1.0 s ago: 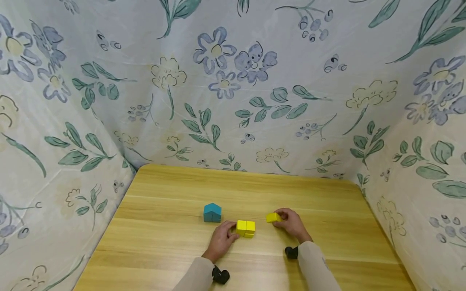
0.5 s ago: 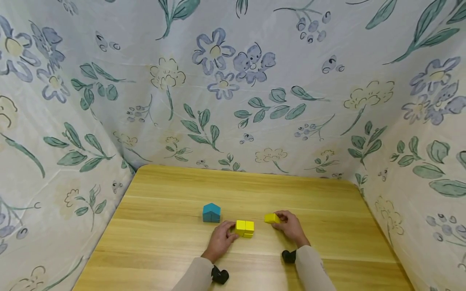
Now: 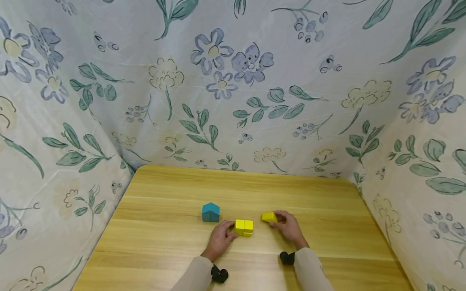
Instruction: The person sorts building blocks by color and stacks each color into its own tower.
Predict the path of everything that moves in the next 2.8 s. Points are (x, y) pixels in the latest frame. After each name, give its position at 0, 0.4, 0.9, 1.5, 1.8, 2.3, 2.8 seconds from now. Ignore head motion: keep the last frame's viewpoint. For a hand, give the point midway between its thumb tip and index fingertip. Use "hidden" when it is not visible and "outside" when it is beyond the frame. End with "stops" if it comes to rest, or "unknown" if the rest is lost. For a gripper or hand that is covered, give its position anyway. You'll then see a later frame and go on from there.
yellow triangular block: (269, 217) (263, 215) (252, 215) (246, 220) stops
right hand: (276, 219) (269, 216) (258, 216) (250, 221) stops

